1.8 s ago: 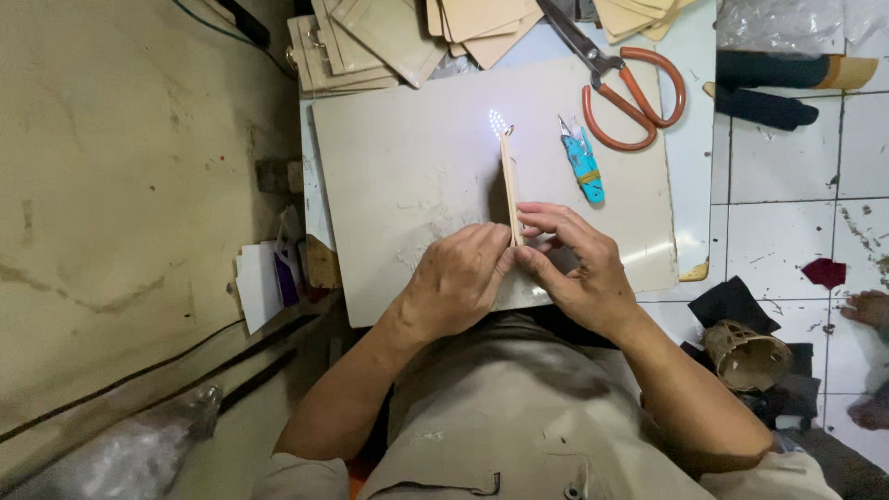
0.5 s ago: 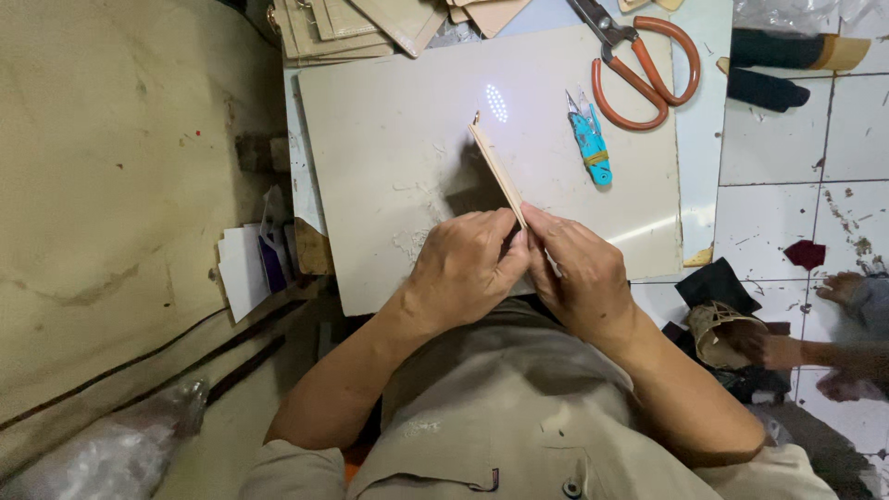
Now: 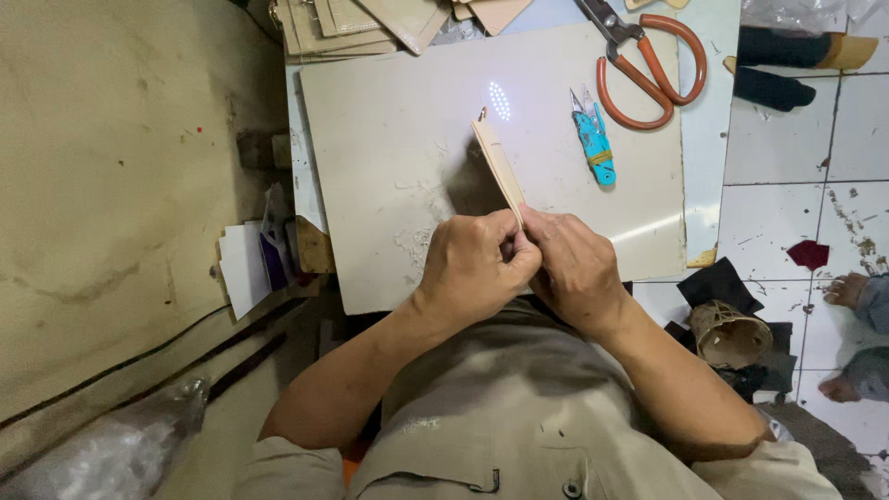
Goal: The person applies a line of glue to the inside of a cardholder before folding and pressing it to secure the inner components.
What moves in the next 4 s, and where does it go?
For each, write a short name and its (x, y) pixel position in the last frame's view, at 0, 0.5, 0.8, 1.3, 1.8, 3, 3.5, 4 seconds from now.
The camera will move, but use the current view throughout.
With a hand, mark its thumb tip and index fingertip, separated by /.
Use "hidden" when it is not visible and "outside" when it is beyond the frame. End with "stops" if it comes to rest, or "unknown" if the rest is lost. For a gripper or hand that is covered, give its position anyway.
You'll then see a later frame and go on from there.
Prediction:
tan leather cardholder: (499, 169) (504, 173) (511, 181) (528, 200) (537, 162) (524, 169) (508, 166) (528, 155)
left hand: (519, 238)/(509, 253) (523, 229)/(515, 252) (513, 221)/(522, 251) (511, 214)/(522, 192) (520, 215)/(533, 200) (532, 219)/(527, 228) (521, 214)/(513, 200) (543, 208)/(543, 210)
right hand: (516, 244)/(516, 211) (539, 232)/(542, 195) (542, 231)/(564, 181) (553, 202)/(544, 194) (528, 210)/(541, 165) (548, 214)/(533, 193) (533, 208)/(522, 192) (569, 201)/(555, 187)

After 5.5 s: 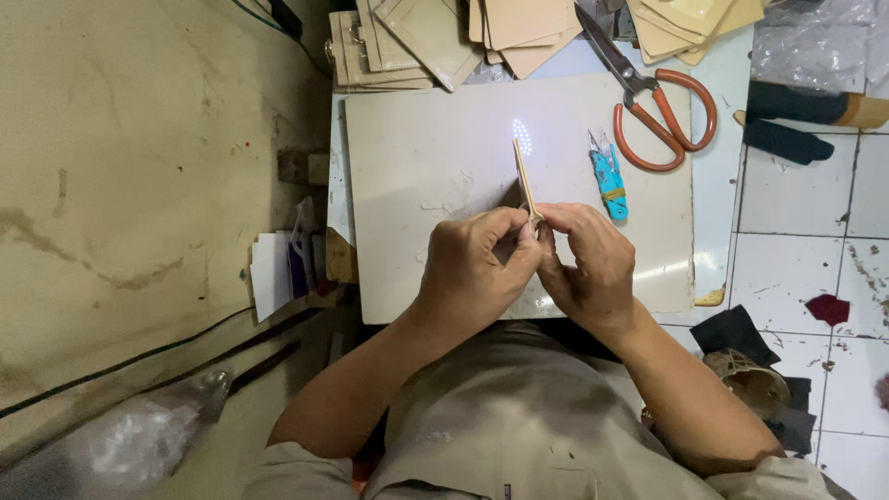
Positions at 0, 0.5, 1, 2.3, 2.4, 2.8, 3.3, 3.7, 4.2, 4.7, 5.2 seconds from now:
tan leather cardholder: (526, 185) (529, 191) (524, 188) (523, 195) (528, 195) (523, 209) (519, 216) stops
left hand: (524, 233)/(526, 243) (529, 235)/(515, 254) (541, 224)/(524, 236) (557, 229)/(543, 243) (558, 231)/(544, 246) (559, 241)/(545, 257) (549, 254)/(540, 266) (544, 260)/(529, 272) (540, 257)/(529, 272) (542, 259)/(527, 274) (549, 257)/(526, 275)
right hand: (544, 224)/(533, 210) (545, 234)/(533, 218) (546, 230)/(536, 216) (567, 214)/(560, 222) (565, 215)/(560, 215) (555, 231)/(547, 226) (560, 228)/(548, 237) (554, 232)/(544, 246) (552, 254)/(535, 239) (554, 239)/(542, 245) (553, 228)/(545, 244)

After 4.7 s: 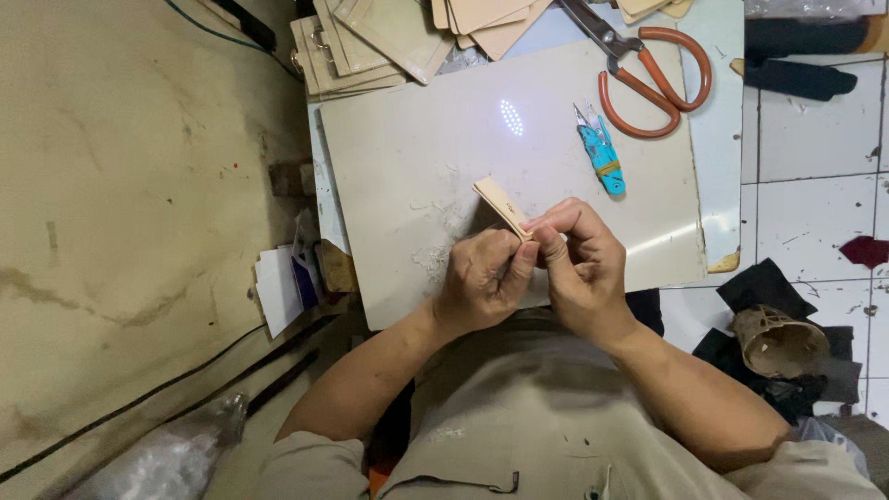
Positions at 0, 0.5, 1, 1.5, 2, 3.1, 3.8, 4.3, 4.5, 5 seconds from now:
tan leather cardholder: (501, 208) (502, 210) (497, 210) (509, 218) (505, 222) (508, 239) (508, 239) (507, 193) (508, 202) (500, 200)
left hand: (533, 249)/(521, 265) (538, 246)/(519, 267) (523, 238)/(512, 258) (526, 240)/(518, 260) (524, 255)/(515, 272) (512, 243)/(496, 267) (511, 260)/(500, 278) (539, 239)/(521, 249) (537, 247)/(517, 254) (528, 243)/(506, 261)
right hand: (543, 226)/(534, 233) (542, 215)/(536, 232) (528, 231)/(513, 223) (531, 236)/(514, 222) (538, 223)/(524, 242) (534, 248)/(518, 252) (532, 238)/(518, 251) (532, 237)/(521, 224) (538, 226)/(526, 241) (526, 237)/(513, 222)

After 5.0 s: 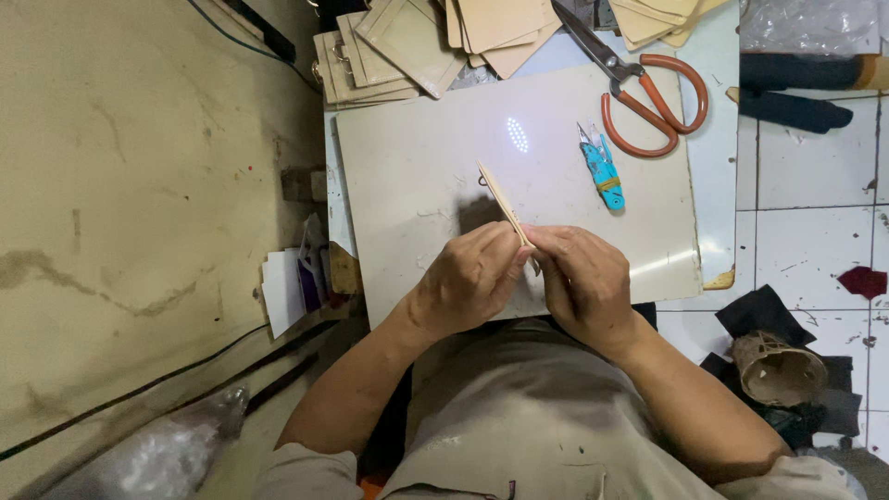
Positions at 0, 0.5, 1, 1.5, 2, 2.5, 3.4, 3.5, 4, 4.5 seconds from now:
tan leather cardholder: (506, 210) (512, 210) (519, 191) (507, 202) (495, 202) (502, 208) (483, 193) (488, 193) (495, 201) (497, 216)
left hand: (530, 251)/(509, 268) (537, 257)/(516, 273) (542, 249)/(523, 255) (527, 265)/(516, 271) (520, 265)/(513, 278) (532, 262)/(524, 266) (525, 230)/(490, 251) (519, 232)/(501, 250) (514, 240)/(503, 258) (519, 253)/(511, 263)
right hand: (529, 245)/(517, 231) (542, 249)/(527, 227) (550, 247)/(530, 227) (534, 259)/(520, 236) (516, 266)/(518, 239) (538, 256)/(525, 240) (522, 254)/(517, 246) (520, 254)/(517, 244) (519, 240)/(505, 220) (541, 220)/(521, 227)

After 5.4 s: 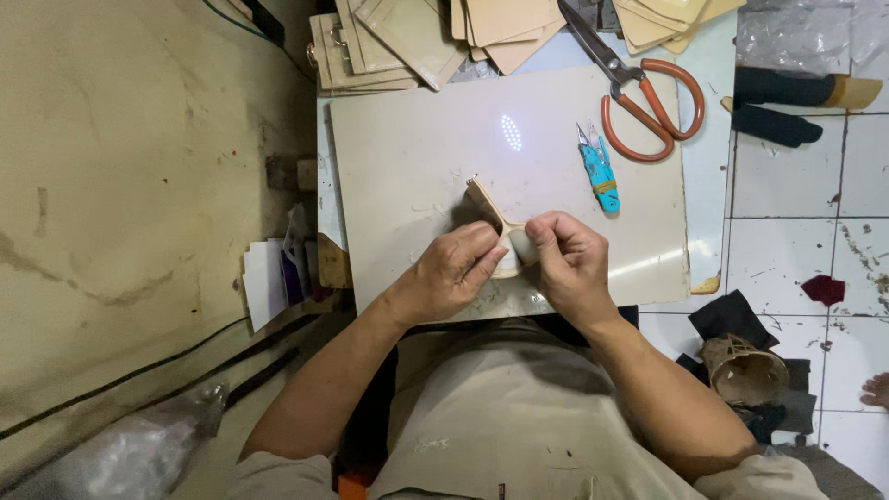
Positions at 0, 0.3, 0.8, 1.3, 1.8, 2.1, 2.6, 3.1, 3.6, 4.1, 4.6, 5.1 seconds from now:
tan leather cardholder: (497, 229) (500, 233) (507, 235) (507, 248) (500, 245) (499, 248) (501, 249) (508, 254) stops
left hand: (505, 250)/(486, 266) (518, 239)/(489, 254) (511, 237)/(493, 258) (510, 225)/(485, 245) (503, 228)/(492, 245) (501, 231)/(492, 248) (498, 236)/(483, 249) (500, 218)/(487, 239) stops
right hand: (534, 224)/(525, 244) (526, 252)/(520, 262) (517, 228)/(515, 235) (512, 250)/(513, 255) (515, 235)/(504, 221) (517, 228)/(506, 233) (520, 221)/(507, 228) (507, 231)/(496, 223) (507, 221)/(496, 226) (503, 233)/(495, 214) (509, 220)/(497, 228) (514, 214)/(504, 227)

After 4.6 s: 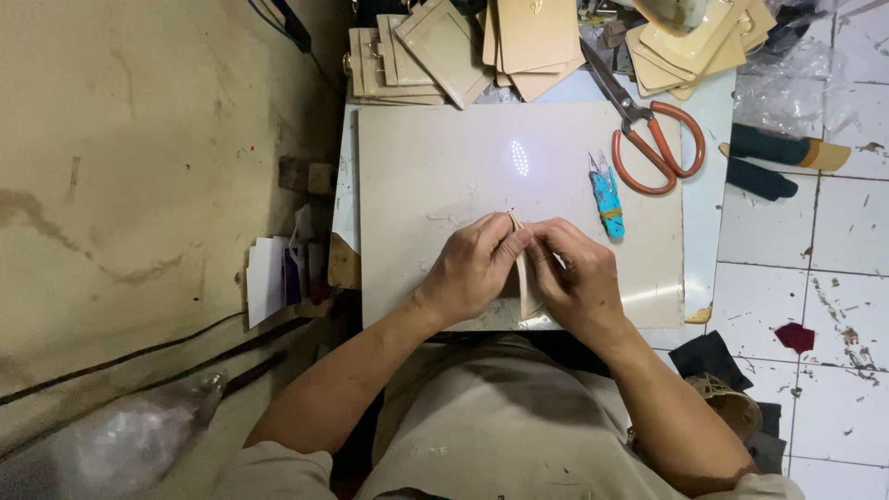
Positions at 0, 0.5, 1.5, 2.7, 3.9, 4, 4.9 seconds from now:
tan leather cardholder: (525, 269) (519, 272) (522, 273) (524, 272) (526, 261) (522, 232) (526, 212)
left hand: (521, 232)/(503, 251) (516, 238)/(500, 256) (517, 235)/(522, 212) (511, 231)/(520, 217) (516, 216)/(527, 210) (495, 193)/(511, 181) (544, 269)/(522, 239)
right hand: (526, 234)/(514, 240) (530, 229)/(519, 241) (523, 243)/(517, 225) (528, 235)/(519, 227) (534, 219)/(530, 219) (523, 253)/(546, 195) (529, 259)/(532, 237)

